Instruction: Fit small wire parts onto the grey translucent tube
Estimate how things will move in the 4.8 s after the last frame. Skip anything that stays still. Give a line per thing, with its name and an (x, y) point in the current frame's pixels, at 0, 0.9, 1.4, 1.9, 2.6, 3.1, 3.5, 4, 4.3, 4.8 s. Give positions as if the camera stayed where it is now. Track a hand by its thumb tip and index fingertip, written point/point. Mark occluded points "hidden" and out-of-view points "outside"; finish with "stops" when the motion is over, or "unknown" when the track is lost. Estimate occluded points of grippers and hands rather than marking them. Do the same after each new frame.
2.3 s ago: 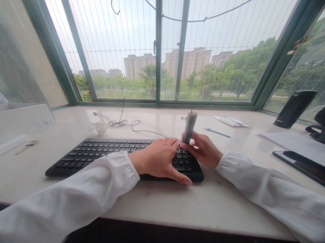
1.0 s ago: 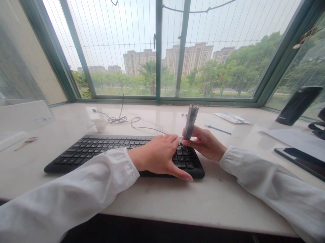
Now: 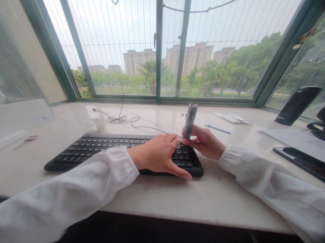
right hand: (182, 141)/(184, 137) (183, 140)/(184, 137) (182, 137)/(184, 137) (182, 134)/(184, 135) (182, 136)/(185, 136) (181, 134)/(184, 135) (181, 139)/(184, 138) (182, 138)/(185, 137) (182, 138)/(184, 137) (181, 135)/(184, 136)

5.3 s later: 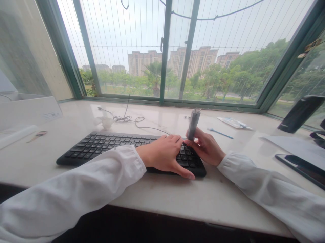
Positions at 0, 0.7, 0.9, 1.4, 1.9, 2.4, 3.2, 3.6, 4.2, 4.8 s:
grey translucent tube tool with wire prongs: (193, 126) (195, 122) (195, 122) (194, 122) (192, 122) (193, 122) (204, 106) (196, 119) (197, 121) (200, 123)
right hand: (186, 141)/(188, 139) (186, 139)/(189, 138) (186, 138)/(189, 138) (186, 138)/(188, 139) (185, 137)/(188, 138) (187, 135)/(188, 137) (193, 122)/(196, 124) (188, 137)/(188, 132) (188, 140)/(189, 135) (188, 141)/(190, 136)

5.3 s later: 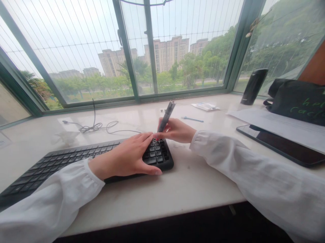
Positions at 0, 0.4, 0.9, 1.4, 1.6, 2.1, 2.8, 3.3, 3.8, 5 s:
grey translucent tube tool with wire prongs: (166, 117) (162, 117) (150, 117) (145, 118) (145, 118) (143, 120) stops
left hand: (160, 173)/(160, 138) (156, 137)/(157, 131) (155, 126)/(152, 127) (155, 124)/(153, 130) (154, 124)/(150, 131) (151, 124)/(148, 134) (151, 126)/(147, 136) stops
right hand: (153, 138)/(160, 134) (152, 139)/(154, 135) (152, 141)/(153, 138) (156, 136)/(155, 137) (153, 136)/(153, 137) (152, 137)/(152, 137) (152, 137)/(151, 138) (153, 135)/(153, 138) stops

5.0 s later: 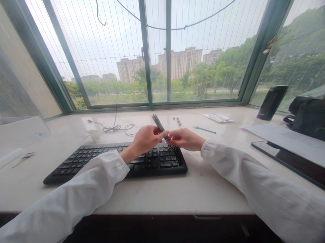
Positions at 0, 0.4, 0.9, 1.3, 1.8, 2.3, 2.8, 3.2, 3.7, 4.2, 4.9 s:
grey translucent tube tool with wire prongs: (160, 127) (164, 125) (169, 126) (170, 125) (171, 127) (171, 128) (173, 129) (173, 129) (176, 128) (185, 121) (180, 126)
left hand: (168, 132)/(161, 142) (171, 132)/(164, 140) (174, 136)/(168, 138) (174, 135)/(168, 138) (175, 140)/(169, 138) (175, 143)/(169, 141) (173, 141)/(168, 140) (174, 164)/(166, 143) (175, 177)/(167, 150) stops
right hand: (169, 143)/(169, 145) (169, 144)/(171, 144) (171, 146)/(173, 148) (172, 148)/(174, 147) (172, 147)/(174, 146) (170, 147)/(164, 143) (170, 145)/(165, 142) (171, 147)/(168, 139) (169, 143)/(171, 139) (172, 134)/(175, 134) (171, 131)/(172, 139)

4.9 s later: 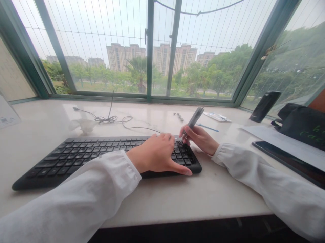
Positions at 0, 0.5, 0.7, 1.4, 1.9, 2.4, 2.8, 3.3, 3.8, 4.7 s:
grey translucent tube tool with wire prongs: (193, 121) (193, 121) (193, 121) (194, 121) (189, 120) (188, 119) (185, 119) (186, 120) (180, 118) (181, 120)
right hand: (185, 127)/(182, 135) (184, 127)/(181, 135) (184, 128)/(182, 136) (188, 130)/(183, 140) (183, 128)/(182, 139) (185, 128)/(182, 138) (182, 126)/(180, 137) (181, 130)/(183, 139) (176, 127)/(181, 139) (177, 133)/(179, 139)

